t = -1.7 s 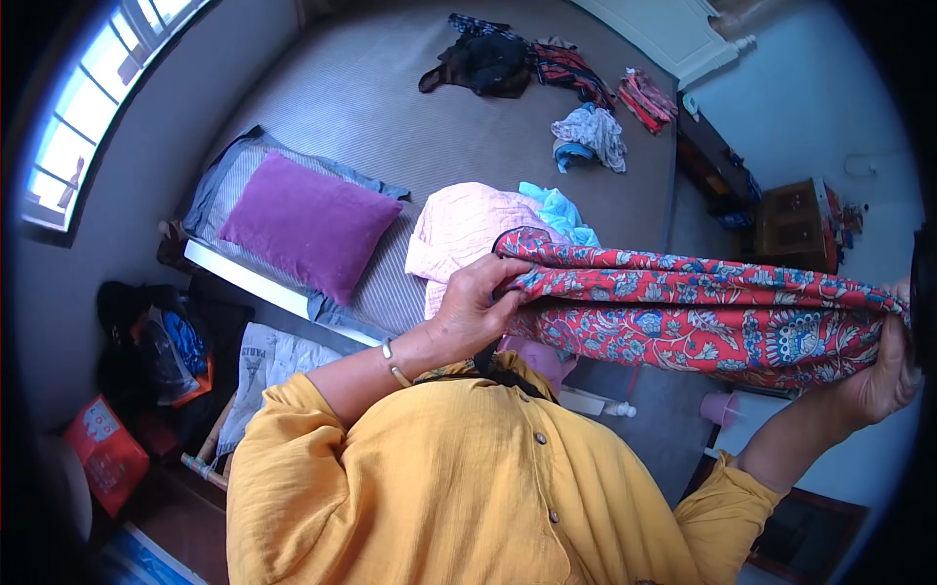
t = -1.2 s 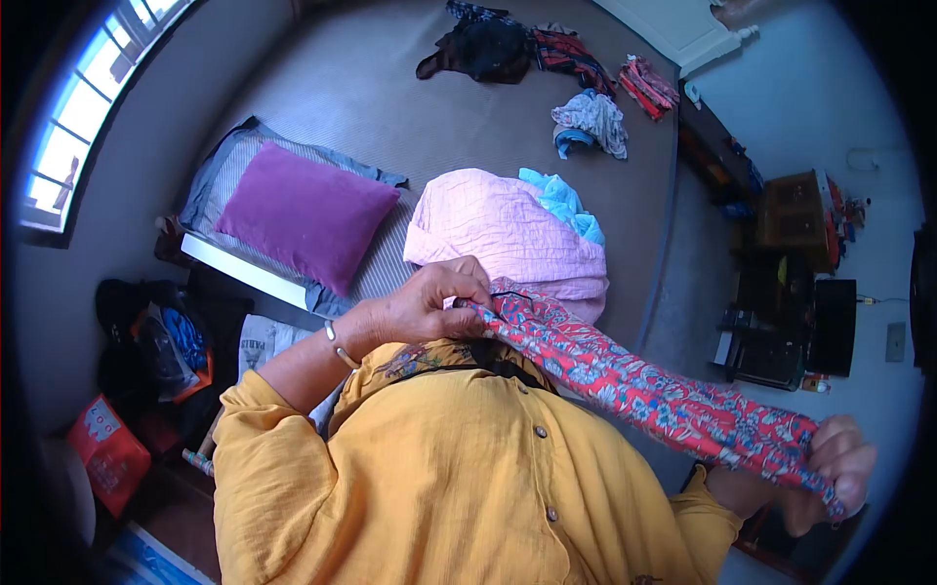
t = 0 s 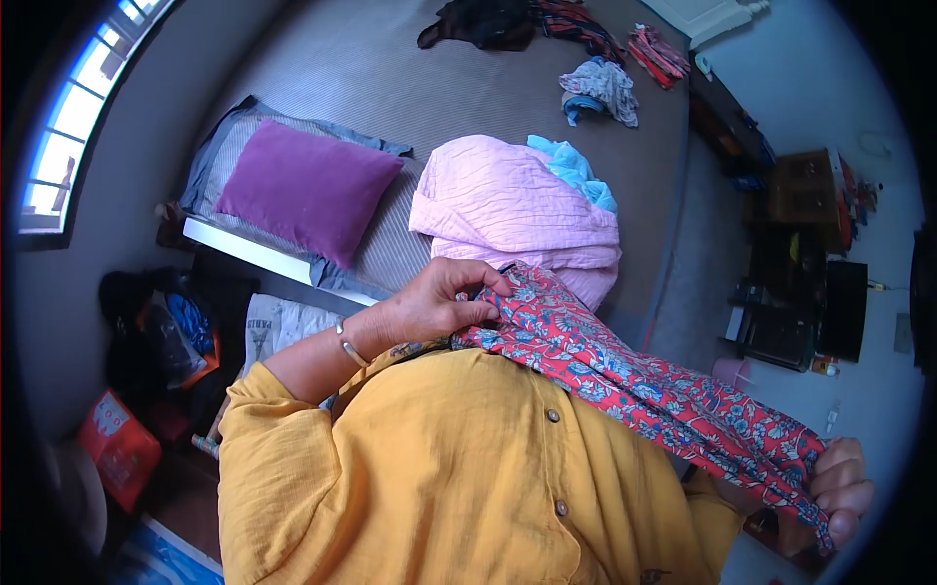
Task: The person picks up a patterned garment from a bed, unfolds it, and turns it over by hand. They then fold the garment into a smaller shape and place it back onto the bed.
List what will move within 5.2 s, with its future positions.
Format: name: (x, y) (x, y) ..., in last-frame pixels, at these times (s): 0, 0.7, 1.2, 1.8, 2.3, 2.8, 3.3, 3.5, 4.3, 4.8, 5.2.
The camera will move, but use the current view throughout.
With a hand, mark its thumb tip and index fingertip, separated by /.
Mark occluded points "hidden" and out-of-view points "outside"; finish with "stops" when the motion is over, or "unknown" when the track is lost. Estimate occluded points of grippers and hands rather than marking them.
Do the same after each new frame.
red floral patterned garment: (651, 395) (661, 380) (690, 339) (684, 238) (601, 219) (573, 177) (541, 223) (538, 222) (537, 221) (528, 221) (520, 224)
left hand: (495, 315)/(506, 298) (489, 357)/(494, 334) (494, 251)/(502, 248) (459, 226)/(453, 200) (442, 132)/(443, 133) (440, 212)/(445, 208) (445, 283)/(449, 274) (446, 284)/(451, 274) (456, 300)/(458, 297) (460, 307)/(458, 301) (461, 308)/(458, 297)
right hand: (829, 518)/(823, 508) (830, 462)/(859, 447) (852, 381)/(863, 362) (843, 288)/(851, 274) (769, 229)/(772, 221) (667, 258)/(666, 248) (629, 290)/(626, 283) (634, 289)/(631, 281) (623, 217)/(623, 218) (590, 197)/(587, 196) (617, 191)/(617, 192)

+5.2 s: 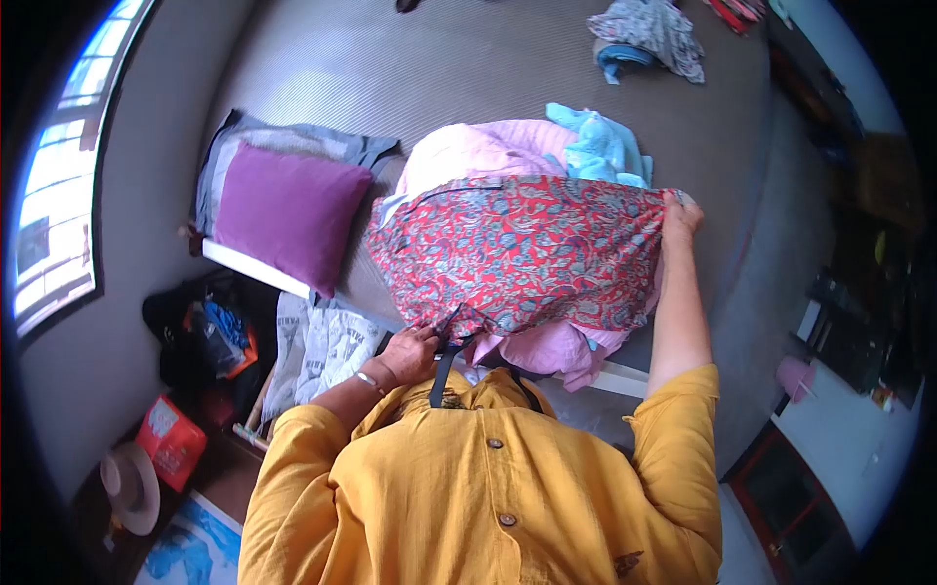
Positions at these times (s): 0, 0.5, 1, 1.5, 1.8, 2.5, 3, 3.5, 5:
red floral patterned garment: (515, 252) (495, 253) (466, 260) (460, 254) (466, 250) (465, 247) (465, 248) (465, 242) (560, 250)
left hand: (435, 361)/(432, 348) (424, 359)/(438, 334) (404, 362)/(416, 341) (397, 312)/(402, 303) (400, 281)/(401, 276) (404, 275)/(405, 267) (400, 271)/(403, 263) (399, 285)/(401, 287) (543, 324)/(559, 281)
right hand: (667, 192)/(668, 191) (556, 268)/(565, 236) (437, 341)/(431, 331) (465, 280)/(466, 267) (426, 326)/(414, 299) (464, 302)/(461, 300) (453, 307)/(455, 296) (464, 278)/(467, 269) (641, 319)/(639, 319)

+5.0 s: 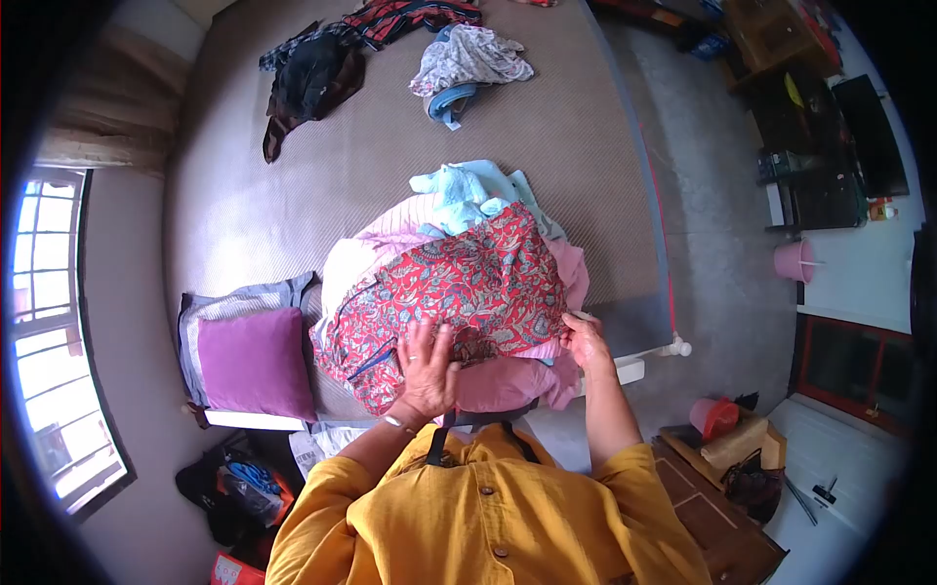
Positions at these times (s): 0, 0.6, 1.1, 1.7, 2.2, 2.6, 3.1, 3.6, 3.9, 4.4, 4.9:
red floral patterned garment: (447, 300) (425, 299) (382, 326) (380, 338) (369, 344) (364, 345) (369, 343) (372, 342) (363, 343) (423, 314) (423, 312)
left hand: (454, 367)/(444, 327) (412, 274)/(446, 273) (387, 324)/(385, 307) (352, 383)/(342, 386) (350, 380)/(353, 374) (346, 384)/(343, 376) (338, 384)/(338, 383) (323, 361)/(326, 357) (293, 347)/(290, 341) (393, 325)/(369, 310) (405, 350)/(405, 343)
right hand: (565, 315)/(565, 316) (439, 355)/(439, 354) (425, 399)/(416, 384) (399, 325)/(384, 299) (377, 328)/(359, 303) (366, 301)/(357, 278) (356, 420)/(341, 387) (351, 397)/(343, 392) (369, 395)/(361, 382) (478, 351)/(476, 352) (472, 343)/(475, 333)

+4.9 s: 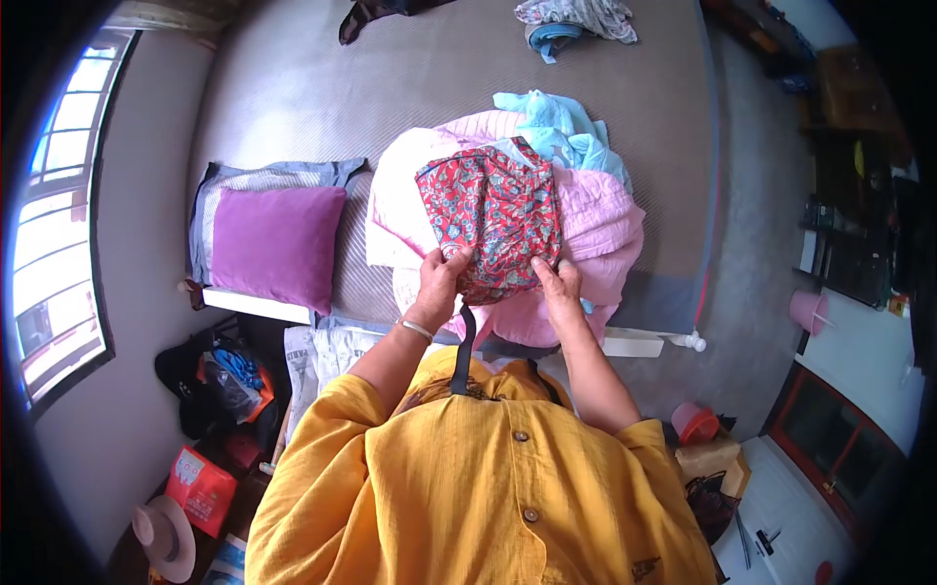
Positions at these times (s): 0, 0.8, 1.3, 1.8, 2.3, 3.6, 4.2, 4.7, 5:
red floral patterned garment: (495, 216) (510, 243) (515, 268) (686, 358) (714, 382) (833, 335) (841, 218) (850, 152) (828, 103)
left hand: (468, 249)/(465, 244) (467, 254)/(481, 252) (481, 215)/(504, 224) (666, 296)/(685, 321) unknown
right hand: (537, 261)/(538, 254) (553, 284)/(550, 271) (545, 302)/(545, 286) (698, 430)/(704, 399) (714, 435)/(713, 415) (845, 348)/(842, 336) (862, 225)/(851, 216) (859, 146)/(850, 139) (835, 94)/(827, 88)

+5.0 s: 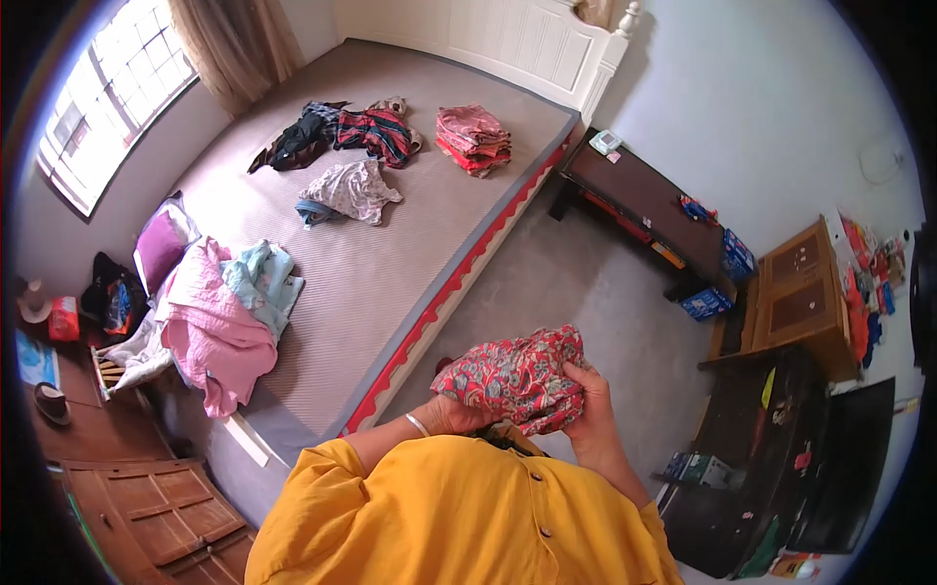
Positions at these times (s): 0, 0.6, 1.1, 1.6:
red floral patterned garment: (515, 380) (558, 215) (564, 158) (518, 102)
right hand: (567, 363)/(555, 347) (593, 206)/(586, 199) (588, 150)/(579, 147) (534, 92)/(529, 93)

